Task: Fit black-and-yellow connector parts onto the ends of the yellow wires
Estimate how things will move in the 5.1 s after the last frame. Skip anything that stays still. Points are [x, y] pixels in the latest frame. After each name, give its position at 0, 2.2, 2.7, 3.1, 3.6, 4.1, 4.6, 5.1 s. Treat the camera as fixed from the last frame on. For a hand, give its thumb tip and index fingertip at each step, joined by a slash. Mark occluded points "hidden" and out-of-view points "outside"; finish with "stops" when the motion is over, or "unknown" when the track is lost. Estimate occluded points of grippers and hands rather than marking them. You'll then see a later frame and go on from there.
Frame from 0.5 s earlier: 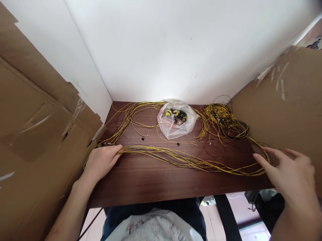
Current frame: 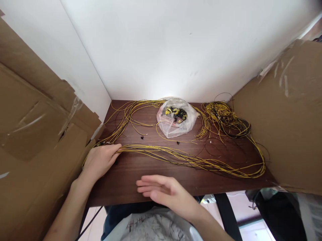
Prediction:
long bundle of yellow and black wires with connectors: [197, 162] [199, 182] [197, 183] [196, 177] [194, 177] [187, 178] [185, 179] [184, 179]
left hand: [118, 150]/[120, 150] [117, 152]/[119, 155] [118, 152]/[119, 155] [126, 154]/[124, 148] [165, 146]/[170, 132] [208, 149]/[217, 139] [197, 141]/[194, 142] [194, 139]/[191, 142]

